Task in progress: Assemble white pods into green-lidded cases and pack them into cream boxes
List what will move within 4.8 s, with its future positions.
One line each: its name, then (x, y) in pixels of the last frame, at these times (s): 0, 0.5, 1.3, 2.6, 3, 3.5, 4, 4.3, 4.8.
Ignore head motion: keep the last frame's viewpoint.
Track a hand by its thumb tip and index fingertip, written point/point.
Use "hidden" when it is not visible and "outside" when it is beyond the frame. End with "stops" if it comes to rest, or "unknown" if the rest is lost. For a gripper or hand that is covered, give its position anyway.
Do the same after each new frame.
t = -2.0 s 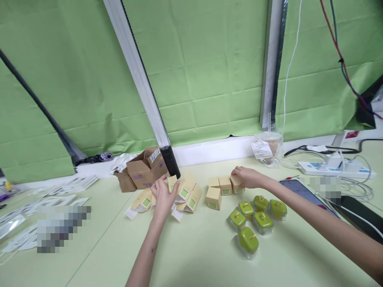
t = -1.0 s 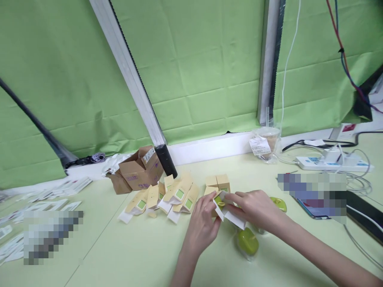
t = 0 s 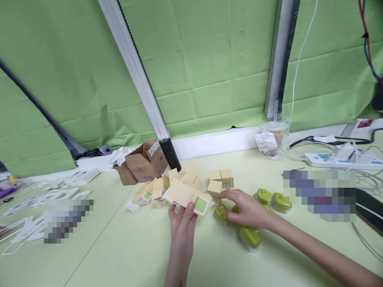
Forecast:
cream box with green label: (190, 199) (209, 204) (211, 218) (173, 255) stops
cream box with green label: (214, 189) (214, 189) (214, 189) (215, 191) (221, 214) (226, 245) (231, 255) (233, 253) (187, 231)
green-lidded case: hidden hidden hidden hidden hidden (223, 242) (229, 250) (229, 249) (226, 234)
left hand: (192, 201)/(181, 197) (202, 204)/(206, 196) (205, 214)/(210, 206) (159, 225)/(144, 224) (224, 232)/(207, 201) (228, 252)/(217, 235) (236, 264)/(224, 237) (231, 262)/(219, 234) (177, 224)/(181, 217)
right hand: (227, 211)/(218, 200) (222, 225)/(219, 210) (222, 239)/(217, 222) (215, 196)/(216, 184) (231, 220)/(225, 206) (242, 286)/(237, 255) (235, 244)/(230, 243) (232, 244)/(233, 248) (227, 222)/(231, 231)

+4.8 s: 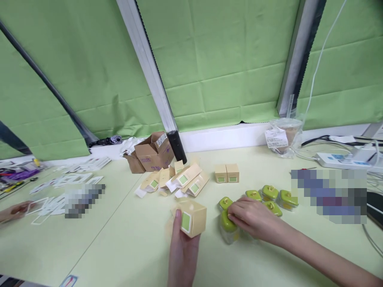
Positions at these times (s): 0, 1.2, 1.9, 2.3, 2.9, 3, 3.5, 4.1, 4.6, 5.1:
cream box with green label: (191, 218) (210, 217) (187, 196) (187, 194) (181, 194) (179, 195) (185, 199) stops
cream box with green label: (233, 173) (233, 173) (233, 173) (233, 173) (234, 174) (233, 174) (228, 195) (226, 210) (226, 209) (234, 193)
left hand: (183, 211)/(186, 204) (194, 208)/(206, 198) (182, 193)/(181, 185) (182, 193)/(180, 183) (181, 195)/(161, 191) (178, 192)/(155, 189) (226, 206)/(223, 182) (213, 218)/(219, 201) (216, 218)/(221, 202) (221, 197)/(234, 191)
right hand: (230, 212)/(234, 221) (241, 225)/(231, 227) (208, 195)/(203, 180) (208, 189)/(199, 193) (225, 170)/(222, 164) (228, 169)/(226, 164) (236, 198)/(222, 187) (234, 212)/(228, 213) (229, 221)/(221, 213) (233, 190)/(231, 192)

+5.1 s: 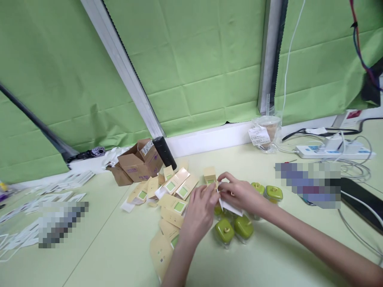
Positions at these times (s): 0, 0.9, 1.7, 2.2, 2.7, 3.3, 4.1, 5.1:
cream box with green label: (220, 198) (195, 192) (196, 197) (180, 191) (186, 197) (194, 206) stops
cream box with green label: (209, 175) (209, 175) (209, 175) (209, 177) (214, 184) (211, 207) (205, 180) (209, 175)
green-lidded case: (217, 200) (227, 191) stops
green-lidded case: hidden hidden hidden hidden hidden (210, 204) (237, 170) hidden
left hand: (209, 204)/(221, 196) (194, 187)/(188, 186) (186, 194)/(192, 189) (187, 188)/(169, 182) (216, 196)/(206, 172) (214, 217)/(206, 203) (209, 186)/(203, 172) (203, 170)/(211, 173)
right hand: (221, 194)/(219, 196) (225, 193)/(215, 181) (223, 212)/(217, 209) (205, 173)/(202, 167) (220, 191)/(208, 177) (222, 226)/(213, 206) (237, 162)/(236, 165) (228, 179)/(220, 177)

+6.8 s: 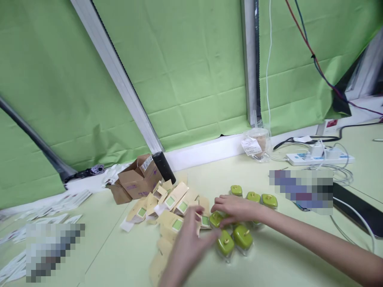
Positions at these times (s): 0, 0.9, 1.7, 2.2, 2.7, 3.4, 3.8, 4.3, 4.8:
green-lidded case: (242, 236) (241, 235) hidden hidden (273, 213) stops
green-lidded case: (253, 198) (253, 198) (253, 198) (253, 198) (253, 198) (249, 185) (256, 179) hidden hidden
green-lidded case: (256, 214) (256, 214) (256, 214) (265, 211) (273, 182) (270, 198) (270, 198) hidden hidden
green-lidded case: (269, 201) (269, 201) (269, 201) (269, 201) (269, 201) hidden hidden (268, 194) (281, 188)
green-lidded case: (225, 242) (250, 204) (279, 219) (302, 229) stops
left hand: (214, 224)/(200, 209) (245, 251)/(230, 226) (263, 231)/(251, 211) (265, 218)/(261, 207) (266, 223)/(256, 209) (255, 203)/(247, 190) (266, 205)/(257, 186) (271, 208)/(265, 198) (270, 208)/(265, 190)
right hand: (221, 225)/(215, 214) (252, 194)/(251, 198) (278, 212)/(280, 216) (276, 216)/(275, 206) (278, 175)/(269, 179) (252, 177)/(255, 180) (251, 176)/(249, 172) (267, 195)/(272, 198) (283, 183)/(285, 186)

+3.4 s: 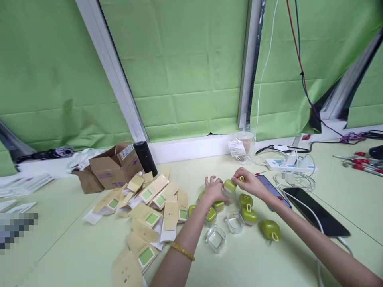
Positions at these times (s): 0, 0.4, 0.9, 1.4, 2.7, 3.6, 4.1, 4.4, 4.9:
green-lidded case: (230, 186) (237, 181) hidden hidden hidden hidden hidden hidden hidden
green-lidded case: hidden hidden (245, 196) (258, 191) hidden hidden hidden hidden hidden
green-lidded case: (193, 210) (193, 210) (193, 210) (193, 210) (193, 210) (195, 212) (196, 206) (217, 178) hidden
green-lidded case: (202, 196) (202, 196) (202, 196) (202, 196) (205, 199) (197, 182) (193, 187) stops
green-lidded case: (217, 188) (217, 188) (217, 188) (217, 188) (217, 177) (210, 182) (202, 187) stops
left hand: (233, 203)/(227, 191) (242, 206)/(236, 187) (246, 209)/(242, 200) (245, 209)/(243, 192) (206, 199)/(206, 193) (198, 222)/(197, 207) (202, 216)/(198, 209) (203, 216)/(199, 201) (217, 227)/(210, 211)
right hand: (233, 178)/(235, 182) (233, 177)/(231, 173) (244, 196)/(248, 199) (260, 187)/(262, 190) (213, 181)/(210, 177) (198, 181)/(196, 176) (195, 201)/(198, 205) (217, 169)/(210, 171) (210, 215)/(212, 217)

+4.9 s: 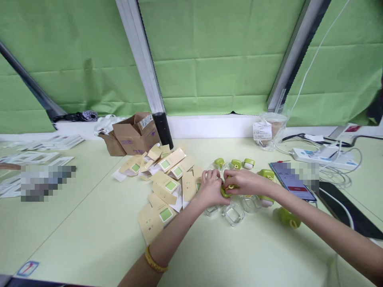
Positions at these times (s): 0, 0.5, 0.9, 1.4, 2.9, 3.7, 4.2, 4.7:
green-lidded case: (228, 189) (248, 167) hidden hidden hidden hidden hidden hidden
green-lidded case: (235, 181) (235, 180) (236, 179) (255, 158) hidden hidden hidden hidden
green-lidded case: (219, 163) (219, 163) (219, 163) (219, 163) (219, 163) (219, 163) (211, 159) (204, 153)
small red screwdriver: hidden hidden hidden hidden hidden (276, 160) (275, 152) (284, 193)
left hand: (231, 202)/(225, 187) (240, 189)/(231, 173) (239, 191)/(231, 180) (250, 179)/(243, 168) (215, 145)/(212, 143) unknown
right hand: (226, 190)/(227, 192) (249, 167)/(249, 167) (238, 178)/(237, 178) (259, 153)/(262, 155) (258, 157)/(255, 155) (273, 149)/(271, 146) (271, 156)/(267, 154) (282, 201)/(277, 194)

